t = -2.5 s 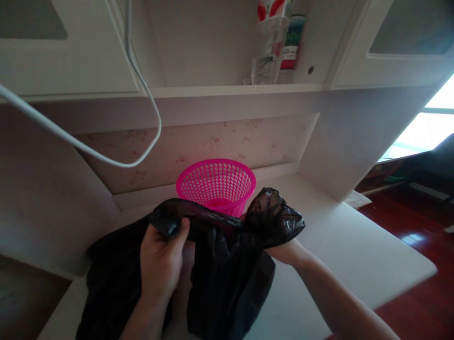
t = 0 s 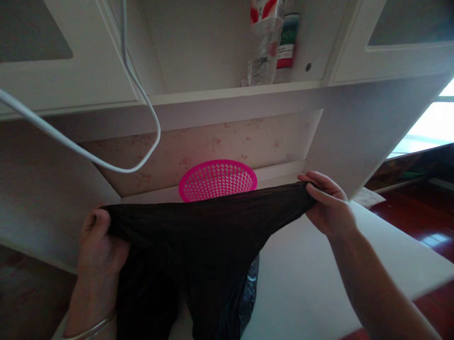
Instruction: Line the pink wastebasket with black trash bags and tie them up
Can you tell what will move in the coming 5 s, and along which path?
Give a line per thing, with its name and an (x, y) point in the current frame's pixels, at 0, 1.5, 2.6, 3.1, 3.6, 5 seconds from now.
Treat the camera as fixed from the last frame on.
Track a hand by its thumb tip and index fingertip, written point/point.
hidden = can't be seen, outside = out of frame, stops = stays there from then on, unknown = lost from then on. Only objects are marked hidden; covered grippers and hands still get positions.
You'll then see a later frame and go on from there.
filled black trash bag: (216, 260) (227, 287) (226, 286) (227, 288) (229, 286) (231, 296)
left hand: (106, 210)/(106, 210) (207, 239)/(212, 249) (214, 244)/(217, 245) (228, 255)/(230, 246) (234, 256)/(236, 259) (234, 270)/(242, 261)
right hand: (307, 185)/(311, 173) (236, 237)/(239, 250) (241, 251)/(233, 260) (228, 255)/(222, 259) (243, 235)/(238, 213) (234, 261)/(225, 247)

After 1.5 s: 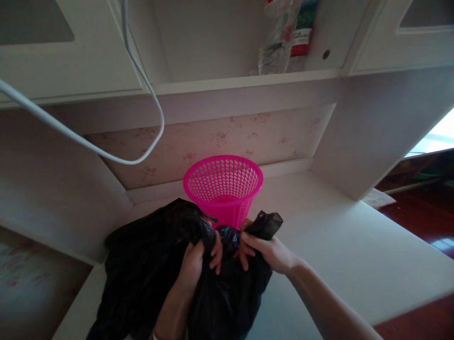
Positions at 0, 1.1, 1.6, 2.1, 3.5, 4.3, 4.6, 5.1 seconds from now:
filled black trash bag: (231, 283) (229, 282) (231, 285) (233, 283) (235, 292) (238, 287) (238, 284) (243, 278)
left hand: (212, 235)/(216, 245) (218, 240)/(221, 241) (232, 251)/(234, 243) (238, 253)/(240, 256) (237, 266)/(247, 258) (221, 270)/(244, 265) (222, 268)/(245, 267) (228, 307)/(241, 308)
right hand: (241, 234)/(243, 247) (246, 248)/(237, 257) (232, 252)/(226, 255) (248, 232)/(242, 210) (238, 258)/(229, 243) (249, 248)/(235, 239) (246, 237)/(243, 239) (263, 215)/(264, 216)

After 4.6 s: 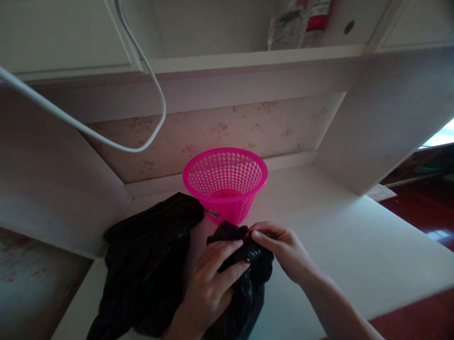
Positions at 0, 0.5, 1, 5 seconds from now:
filled black trash bag: (243, 283) (246, 274) (249, 300) (341, 228)
left hand: (226, 266)/(250, 265) (232, 304)/(245, 305) (246, 261)/(265, 254) (160, 253)/(161, 245)
right hand: (250, 234)/(246, 236) (267, 210)/(267, 210) (257, 248)/(245, 233) unknown

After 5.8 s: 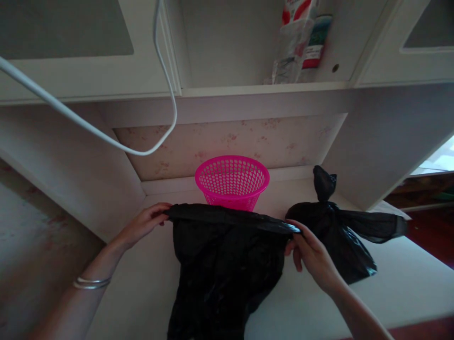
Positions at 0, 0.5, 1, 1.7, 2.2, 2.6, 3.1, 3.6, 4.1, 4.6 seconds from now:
empty black trash bag: (223, 264) (240, 272) (269, 269) (244, 271) (222, 275) (244, 260) (250, 257) (264, 247) (262, 245) (252, 240)
left hand: (170, 214)/(172, 211) (139, 195)/(147, 200) (169, 208)/(163, 194) (158, 216)/(162, 222) (131, 222)/(109, 215) (138, 212)/(114, 204) (141, 191)/(131, 187) (147, 190)/(137, 186) (145, 192)/(136, 188) (145, 177)/(141, 178)
right hand: (292, 229)/(286, 223) (331, 237)/(336, 239) (323, 222)/(319, 211) (283, 259)/(273, 227) (307, 259)/(300, 224) (322, 194)/(317, 190) (318, 210)/(319, 195) (342, 182)/(329, 188) (344, 182)/(334, 190) (312, 180)/(314, 171)

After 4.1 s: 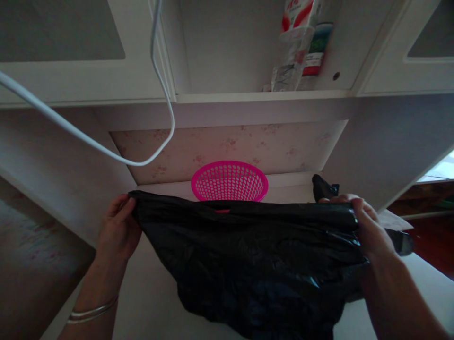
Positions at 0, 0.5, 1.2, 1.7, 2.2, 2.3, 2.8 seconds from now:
empty black trash bag: (259, 263) (249, 256) (242, 253) (239, 249) (239, 255) (239, 256) (230, 254)
left hand: (138, 199)/(128, 195) (137, 184)/(134, 186) (180, 210)/(175, 206) (165, 207)/(167, 203) (169, 211)/(174, 206) (173, 211)/(175, 206) (138, 221)/(156, 216)
right hand: (347, 196)/(337, 203) (314, 192)/(315, 181) (295, 202)/(302, 186) (291, 210)/(290, 209) (296, 208)/(291, 205) (286, 208)/(284, 206) (310, 208)/(297, 203)

